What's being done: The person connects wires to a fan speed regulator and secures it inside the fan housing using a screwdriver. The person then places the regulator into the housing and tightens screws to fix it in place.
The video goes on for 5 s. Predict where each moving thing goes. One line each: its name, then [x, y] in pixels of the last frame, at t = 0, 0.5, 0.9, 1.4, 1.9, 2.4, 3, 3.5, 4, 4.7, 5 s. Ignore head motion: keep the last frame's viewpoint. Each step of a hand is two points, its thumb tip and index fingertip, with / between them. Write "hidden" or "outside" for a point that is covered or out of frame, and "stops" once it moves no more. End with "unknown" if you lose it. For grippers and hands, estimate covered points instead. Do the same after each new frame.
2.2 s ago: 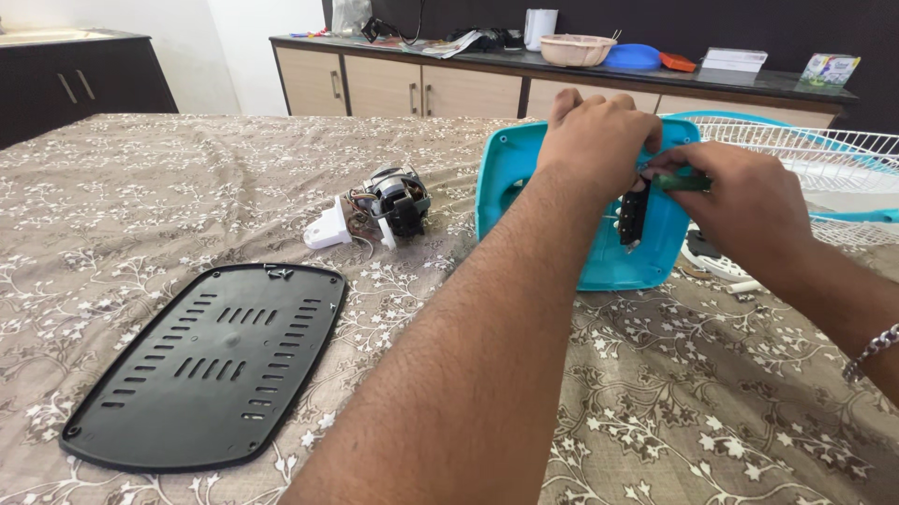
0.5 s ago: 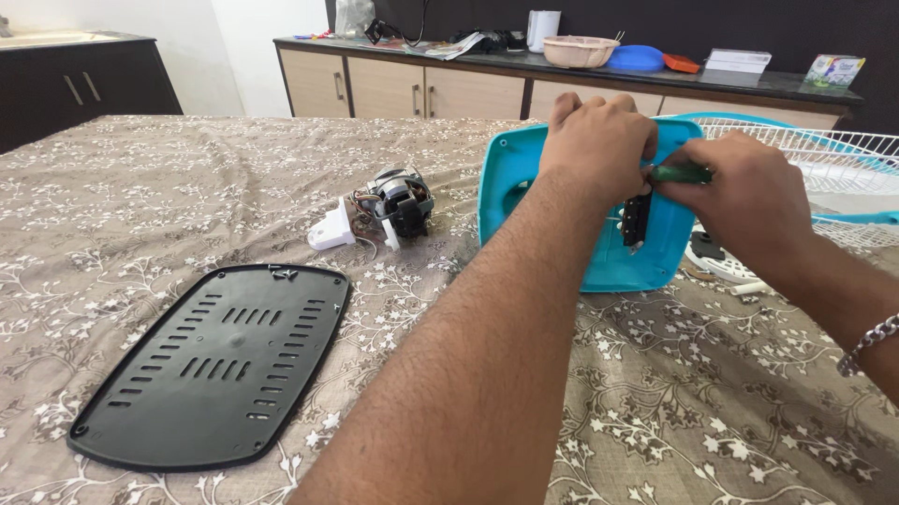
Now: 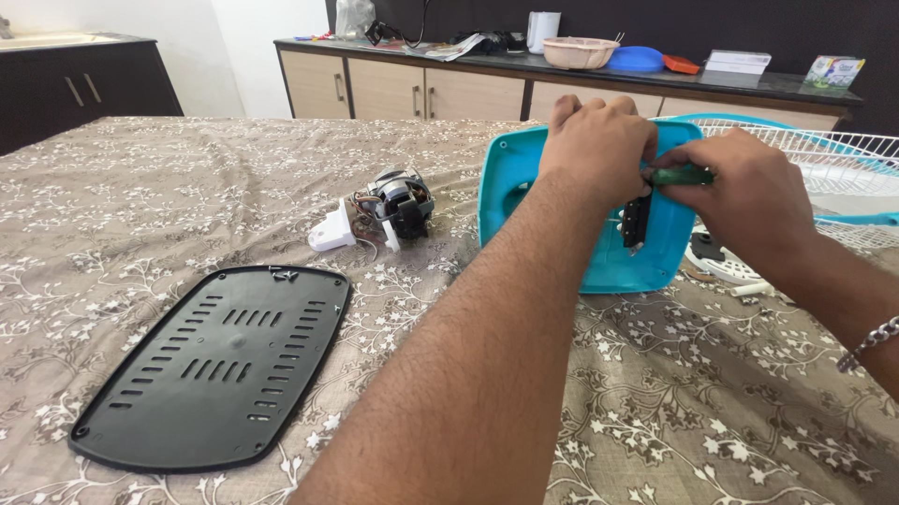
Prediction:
green-handled screwdriver: [678, 177] [681, 181] [678, 179] [771, 140] [734, 176] [727, 187] [720, 185] [718, 181] [709, 161] [704, 169] [702, 169]
left hand: [638, 190]/[643, 165] [634, 192]/[652, 163] [637, 182]/[648, 171] [620, 182]/[643, 168] [644, 179]/[647, 173] [646, 184]/[648, 167] [647, 183]/[651, 163] [646, 188]/[649, 168] [639, 192]/[647, 172] [624, 183]/[645, 167] [621, 182]/[644, 165]
right hand: [662, 191]/[666, 166] [664, 197]/[667, 161] [656, 184]/[674, 167] [756, 106]/[738, 156] [708, 180]/[733, 165] [717, 196]/[734, 176] [705, 193]/[736, 177] [701, 185]/[749, 173] [698, 155]/[709, 136] [720, 188]/[699, 169] [678, 185]/[696, 155]

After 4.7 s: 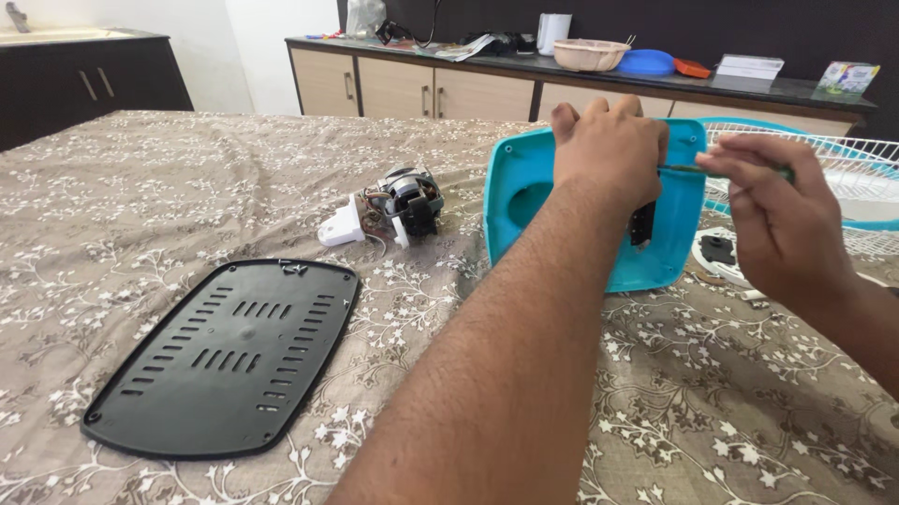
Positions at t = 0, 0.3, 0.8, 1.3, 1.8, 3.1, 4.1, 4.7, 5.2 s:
green-handled screwdriver: [716, 170] [715, 170] [713, 170] [718, 176] [721, 166] [760, 156] [673, 280] stops
left hand: [635, 184]/[657, 168] [632, 183]/[655, 166] [641, 179]/[660, 170] [635, 183]/[660, 171] [638, 182]/[661, 170] [635, 185]/[656, 172] [351, 316]/[347, 295] [349, 307]/[344, 299] [345, 300]/[338, 295]
right hand: [733, 189]/[711, 170] [690, 186]/[709, 156] [702, 187]/[718, 131] [725, 193]/[733, 155] [725, 178]/[733, 128] [743, 162]/[772, 140] [658, 294]/[649, 275] stops

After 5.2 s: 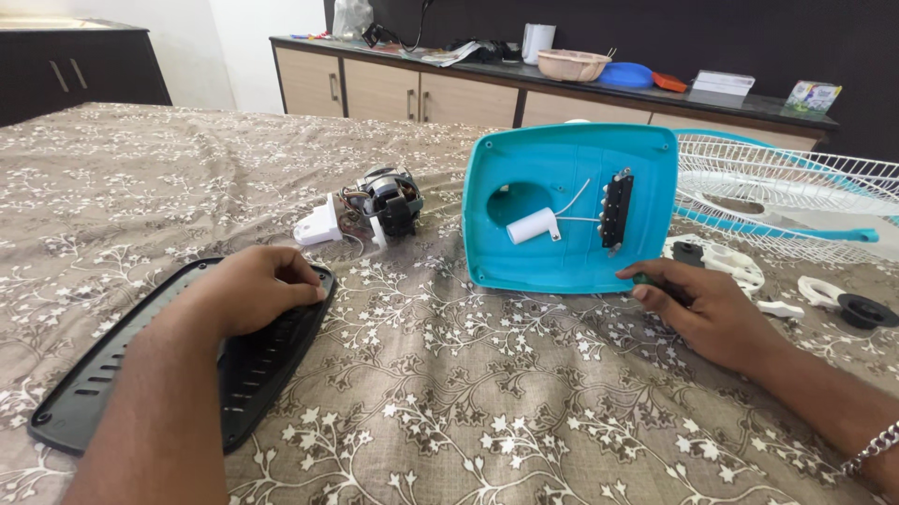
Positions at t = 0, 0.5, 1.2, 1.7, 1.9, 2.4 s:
green-handled screwdriver: [649, 281] [678, 282] [696, 257] [700, 260] [695, 261] [691, 259]
left hand: [323, 297]/[316, 292] [489, 250]/[481, 241] [660, 265]/[659, 226] [595, 255]/[601, 219] [597, 250]/[592, 207] [613, 268]/[592, 219]
right hand: [638, 294]/[625, 277] [648, 289]/[646, 289] [672, 256]/[662, 273] [652, 274]/[648, 270] [648, 276]/[642, 272] [652, 268]/[641, 264]

